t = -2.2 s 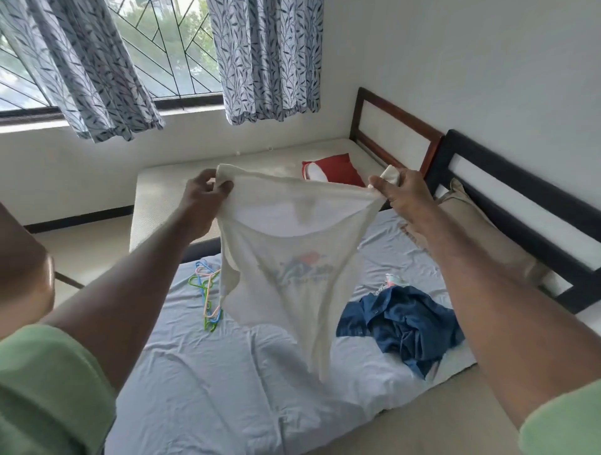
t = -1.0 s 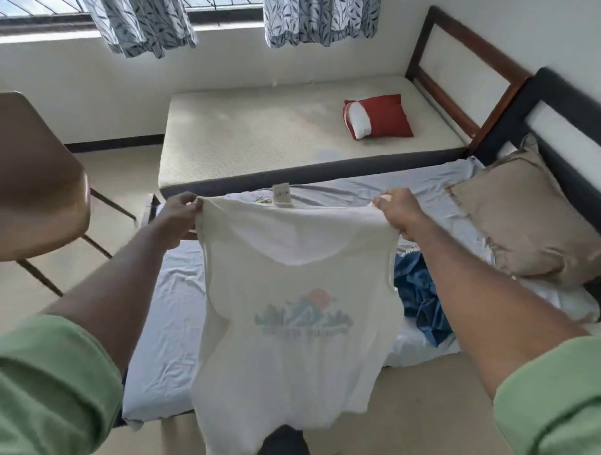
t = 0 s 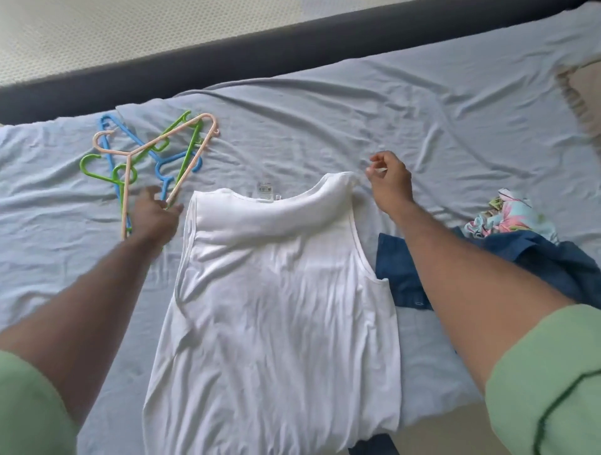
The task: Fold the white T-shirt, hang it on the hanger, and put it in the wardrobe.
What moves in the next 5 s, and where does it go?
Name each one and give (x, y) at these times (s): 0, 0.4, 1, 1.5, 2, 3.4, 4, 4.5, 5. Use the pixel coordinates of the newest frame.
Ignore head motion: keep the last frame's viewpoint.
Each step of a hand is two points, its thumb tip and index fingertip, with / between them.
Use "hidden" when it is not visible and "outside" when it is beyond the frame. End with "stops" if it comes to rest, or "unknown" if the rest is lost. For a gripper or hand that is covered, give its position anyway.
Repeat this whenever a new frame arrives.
white sleeveless T-shirt: (280, 324) (280, 324) (287, 317) (280, 320) (266, 340) (249, 346) (241, 331) (230, 342) (251, 349)
left hand: (182, 203)/(163, 192) (324, 294)/(324, 281) (382, 313)/(380, 312) (367, 319)/(371, 326) (314, 314)/(323, 314) (212, 362)/(197, 366) (152, 404)/(141, 406) (164, 441)/(158, 445) outside/(252, 442)
right hand: (368, 170)/(368, 165) (390, 296)/(394, 287) (392, 334)/(399, 334) (372, 392)/(386, 370) outside/(359, 444) (281, 309)/(283, 308) (162, 335)/(164, 343) (167, 319)/(171, 320) (248, 304)/(248, 303)

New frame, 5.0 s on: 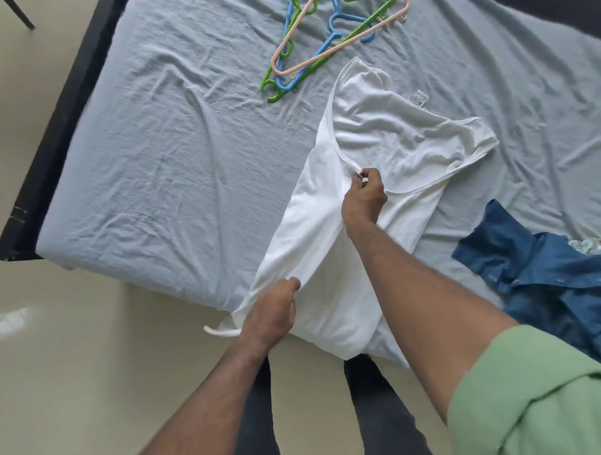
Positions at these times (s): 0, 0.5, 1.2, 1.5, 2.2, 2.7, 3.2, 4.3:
white sleeveless T-shirt: (347, 211) (357, 212) (362, 212) (367, 215) (367, 214) (373, 212) (379, 206) (365, 207)
left hand: (287, 298)/(294, 290) (285, 325)/(275, 323) (294, 279)/(279, 266) (292, 279)/(271, 274) (356, 217)/(340, 201) (395, 197)/(383, 193) (383, 190)/(383, 195) (278, 270)/(263, 275)
right hand: (359, 177)/(357, 178) (325, 248)/(337, 253) (361, 248)/(364, 248) (392, 276)/(399, 272) (421, 203)/(431, 202) (478, 139)/(478, 150) (451, 105)/(465, 105) (375, 291)/(388, 303)

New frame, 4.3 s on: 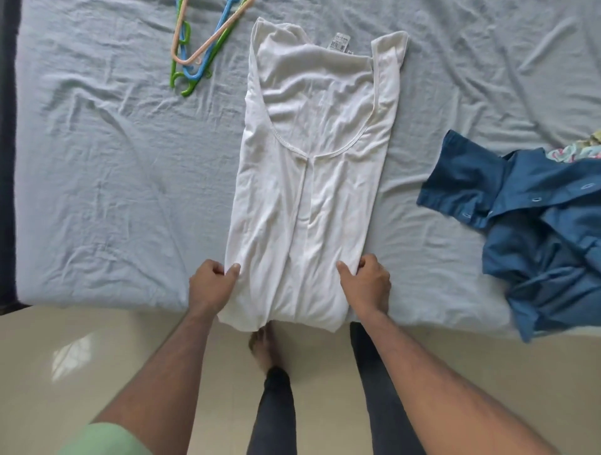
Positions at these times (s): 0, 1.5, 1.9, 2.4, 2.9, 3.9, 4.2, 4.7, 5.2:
white sleeveless T-shirt: (308, 178) (292, 227) (305, 184) (305, 182) (304, 181) (306, 181) (307, 177) (308, 184) (307, 186)
left hand: (235, 265)/(223, 274) (215, 300)/(220, 307) (219, 266)/(220, 270) (239, 242)/(233, 247) (221, 239)/(228, 240) (247, 251)/(241, 255) (227, 235)/(238, 235) (220, 258)/(225, 265) (218, 280)/(219, 275)
right hand: (339, 262)/(356, 270) (322, 317)/(328, 287) (359, 264)/(356, 249) (297, 246)/(307, 238) (336, 239)/(333, 250) (346, 244)/(351, 245) (374, 232)/(368, 240) (369, 259)/(368, 266) (356, 281)/(358, 281)

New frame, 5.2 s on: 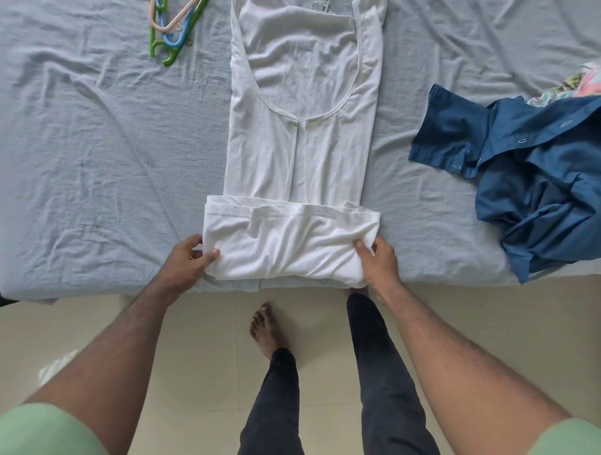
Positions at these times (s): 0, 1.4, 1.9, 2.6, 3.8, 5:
white sleeveless T-shirt: (300, 145) (300, 149) (295, 148) (286, 145) (301, 89) (292, 62)
peach plastic hanger: (169, 13) (169, 13) (169, 13) (169, 13) (169, 13) outside
left hand: (218, 248)/(218, 244) (236, 270)/(236, 232) (221, 260)/(239, 243) (213, 125)/(212, 127) (232, 13)/(229, 29) (106, 38)/(112, 53)
right hand: (357, 238)/(358, 239) (330, 277)/(330, 233) (353, 271)/(323, 245) (356, 153)/(365, 147) (312, 26)/(307, 28) (160, 4)/(171, 7)

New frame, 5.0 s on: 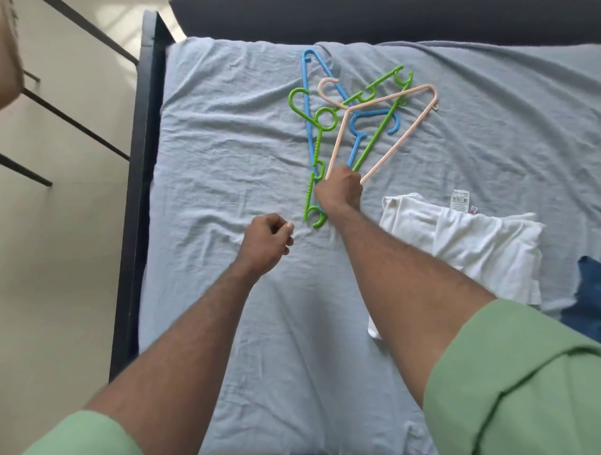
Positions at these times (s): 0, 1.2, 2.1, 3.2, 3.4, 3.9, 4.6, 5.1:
white sleeveless T-shirt: (470, 258) (463, 291) (431, 273) (339, 251) (347, 251) (357, 239) hidden hidden
peach plastic hanger: (371, 127) (449, 297) (451, 224) (376, 225) (395, 231) hidden hidden hidden
left hand: (287, 225)/(288, 236) (342, 231)/(348, 224) (349, 187)/(359, 185) (318, 197)/(334, 198) (331, 199)/(344, 201) (362, 150)/(380, 152) unknown
right hand: (326, 182)/(331, 179) (478, 259)/(461, 230) (395, 230)/(379, 225) (318, 218)/(311, 182) (350, 237)/(347, 205) (366, 231)/(365, 190) unknown

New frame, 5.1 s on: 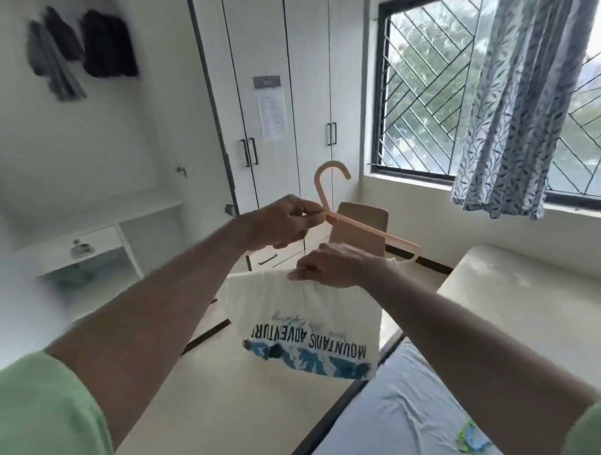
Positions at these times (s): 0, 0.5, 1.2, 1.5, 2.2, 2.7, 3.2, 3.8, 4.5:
white sleeveless T-shirt: (305, 319) (154, 251) (85, 160) (53, 142) (8, 98) (27, 85) (11, 61) (6, 40) (7, 45)
peach plastic hanger: (329, 239) (137, 179) (66, 98) (34, 83) outside outside outside outside outside
left hand: (322, 216)/(335, 224) (138, 151)/(140, 146) (60, 75)/(74, 86) (32, 65)/(41, 73) outside/(2, 94) (18, 96)/(27, 96) outside outside outside
right hand: (288, 273)/(300, 274) (174, 210)/(180, 203) (95, 132)/(103, 133) (69, 104)/(78, 123) (7, 60)/(18, 79) (28, 45)/(37, 59) (6, 18)/(17, 27) outside/(7, 2) outside/(10, 14)

